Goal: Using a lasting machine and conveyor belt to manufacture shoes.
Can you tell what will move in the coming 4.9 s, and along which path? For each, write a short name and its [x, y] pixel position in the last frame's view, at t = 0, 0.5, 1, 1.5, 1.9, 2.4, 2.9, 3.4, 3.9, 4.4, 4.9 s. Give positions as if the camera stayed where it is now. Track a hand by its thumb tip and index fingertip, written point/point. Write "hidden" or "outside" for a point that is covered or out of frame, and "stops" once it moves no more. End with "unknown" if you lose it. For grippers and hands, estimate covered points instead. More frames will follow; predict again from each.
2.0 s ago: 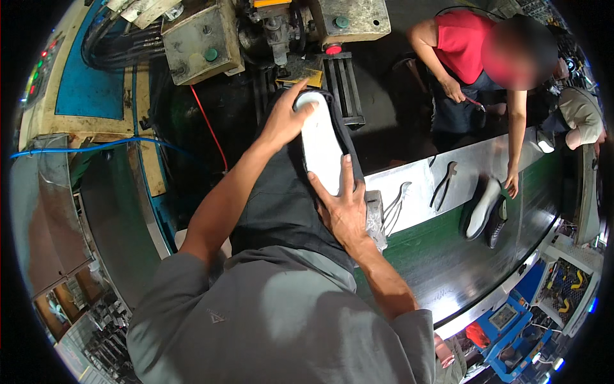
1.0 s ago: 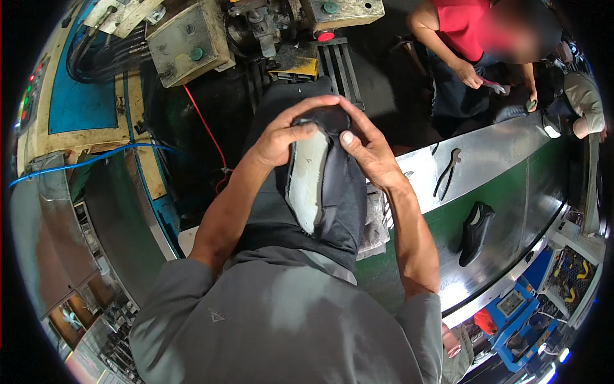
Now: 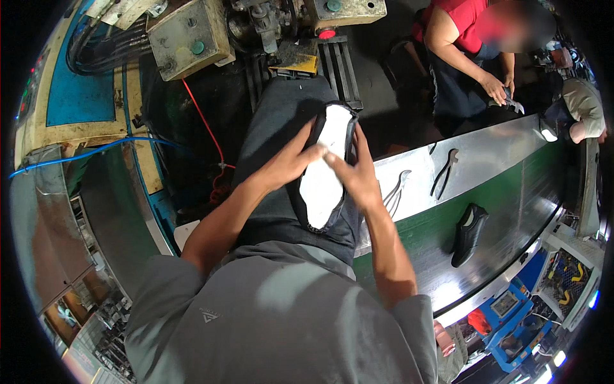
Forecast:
black shoe with white insole: [325, 165] [330, 150] outside outside outside outside outside outside outside stops
black shoe with white insole: [469, 234] [469, 234] [469, 234] [469, 234] [469, 234] [469, 234] [469, 234] [469, 234] [469, 234] [469, 234] [483, 238]
left hand: [321, 146]/[316, 118] [293, 163]/[303, 140] [251, 89]/[248, 79] [238, 93]/[234, 83] [242, 97]/[239, 88] [243, 100]/[239, 90] [240, 95]/[237, 85] [242, 88]/[238, 79] [248, 87]/[247, 78] [263, 69]/[264, 60] [281, 93]/[287, 82]
right hand: [327, 157]/[354, 126] [315, 213]/[318, 173] [209, 6]/outside [208, 3]/outside [218, 2]/outside [219, 4]/outside outside outside [278, 39]/[269, 14] [406, 281]/[414, 291] [435, 242]/[443, 244]

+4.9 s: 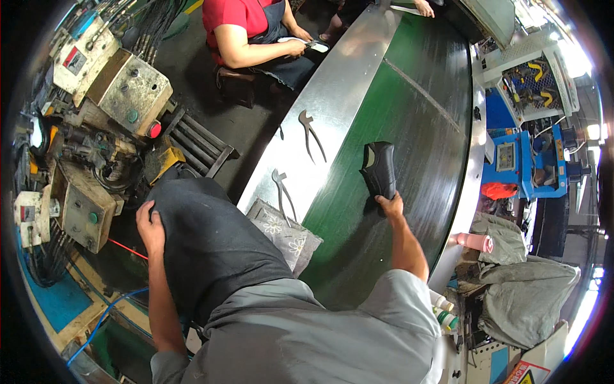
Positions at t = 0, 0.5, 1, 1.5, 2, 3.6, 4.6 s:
black shoe with white insole: [38, 132] [38, 132] [38, 132] [38, 132] [38, 132] [38, 132] [66, 260]
black shoe with white insole: [380, 171] [291, 213] [159, 278] [169, 274] [171, 261] [150, 268] [36, 189]
left hand: [156, 211]/[153, 201] [247, 164]/[258, 164] [149, 228]/[144, 214] [166, 235]/[158, 216] [167, 220]/[167, 208] [157, 225]/[155, 206] [69, 267]/[77, 241]
right hand: [379, 197]/[392, 191] [312, 243]/[332, 220] [200, 275]/[205, 234] [173, 244]/[176, 205] [177, 236]/[180, 201] [233, 280]/[198, 275] [72, 196]/[50, 190]

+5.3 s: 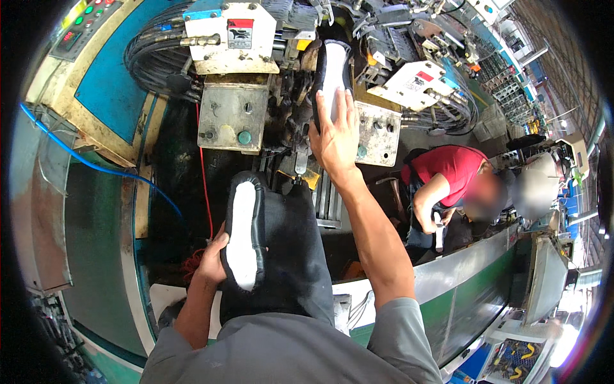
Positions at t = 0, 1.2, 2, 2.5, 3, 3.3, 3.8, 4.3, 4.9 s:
black shoe with white insole: [246, 232] [276, 194] [204, 249] [148, 224] [108, 201] [91, 189] stops
black shoe with white insole: [333, 84] hidden [358, 57] stops
left hand: [223, 232]/[244, 220] [263, 216]/[267, 186] [199, 250]/[198, 237] [159, 198]/[160, 189] [292, 215]/[297, 208] [291, 214]/[296, 207] [292, 233]/[297, 226] [298, 229]/[302, 222] [294, 204]/[298, 199]
right hand: [314, 126]/[322, 93] [311, 99]/[319, 73] [320, 250]/[308, 247] [333, 268]/[329, 260] [355, 359]/[358, 356] [339, 355]/[341, 363] [347, 356]/[353, 360] [362, 362]/[366, 364] [370, 265]/[380, 254]

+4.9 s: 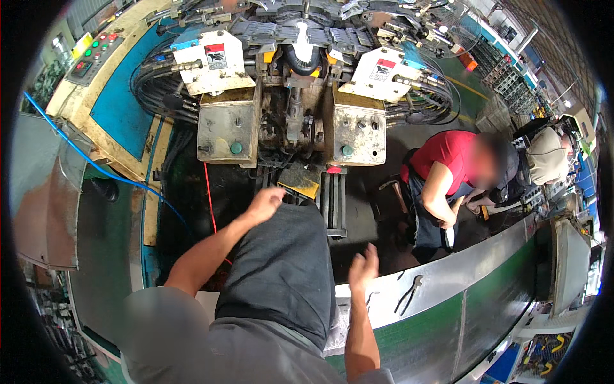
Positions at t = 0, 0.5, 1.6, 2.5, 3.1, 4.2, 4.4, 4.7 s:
black shoe with white insole: [303, 50] [303, 50] [276, 185] [119, 194] stops
left hand: [280, 198]/[284, 194] [270, 74]/[273, 80] [256, 204]/[267, 172] [215, 194]/[219, 185] [355, 262]/[359, 256] [342, 258]/[342, 254] [337, 258]/[338, 256] [333, 254]/[330, 255]
right hand: [361, 257]/[371, 246] [306, 231]/[319, 217] [289, 211]/[297, 189] [324, 254]/[323, 255] [368, 269]/[364, 261] [354, 263]/[350, 257] [347, 263]/[343, 256] [342, 259]/[335, 253]

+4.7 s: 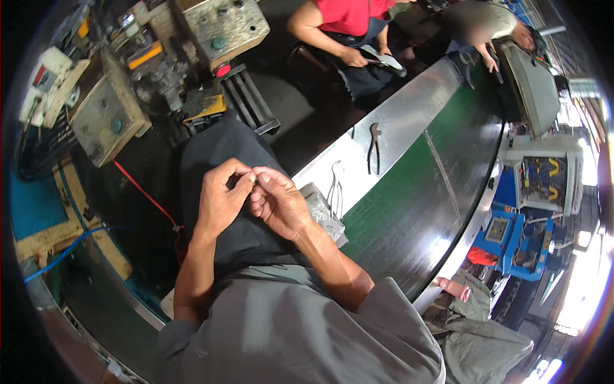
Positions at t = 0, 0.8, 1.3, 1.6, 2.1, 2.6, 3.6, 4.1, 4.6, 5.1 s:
black shoe with white insole: [384, 60] [384, 60] [471, 131] [463, 133] [427, 175] [284, 184] [241, 191] [229, 186] [232, 192] [247, 169]
left hand: [250, 177]/[248, 179] [240, 156]/[237, 171] [201, 162]/[207, 161] [197, 184]/[203, 181] [330, 140]/[335, 130] [265, 142]/[265, 125] [169, 191]/[169, 163] [203, 235]/[179, 171] [208, 223]/[194, 175] [225, 151]/[210, 135]
right hand: [265, 175]/[253, 173] [391, 229]/[393, 226] [430, 166]/[442, 150] [418, 156]/[433, 144] [394, 187]/[401, 184] [287, 229]/[306, 181] [247, 239]/[249, 185] [247, 205]/[253, 156] [245, 204]/[246, 163] [245, 216]/[253, 175]

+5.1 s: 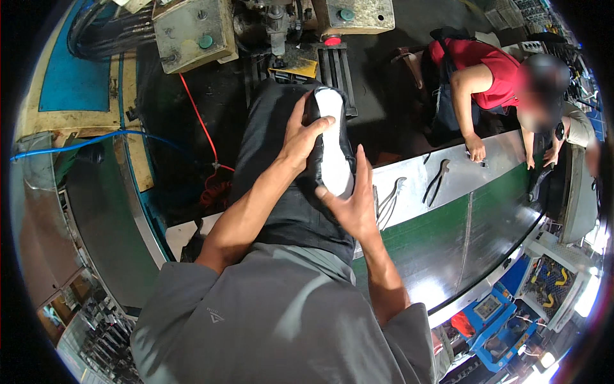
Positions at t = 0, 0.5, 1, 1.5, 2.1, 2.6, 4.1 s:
black shoe with white insole: [331, 144] [334, 142] [338, 139] outside outside outside hidden
left hand: [334, 121]/[318, 96] [313, 95]/[322, 89] [315, 108]/[328, 101] [271, 108]/[274, 93] [254, 102]/[255, 84] [275, 82]/[279, 65] [274, 73]/[276, 67]
right hand: [323, 190]/[346, 156] [335, 206]/[320, 173] [345, 200]/[337, 169] [327, 89]/[312, 25] outside outside outside

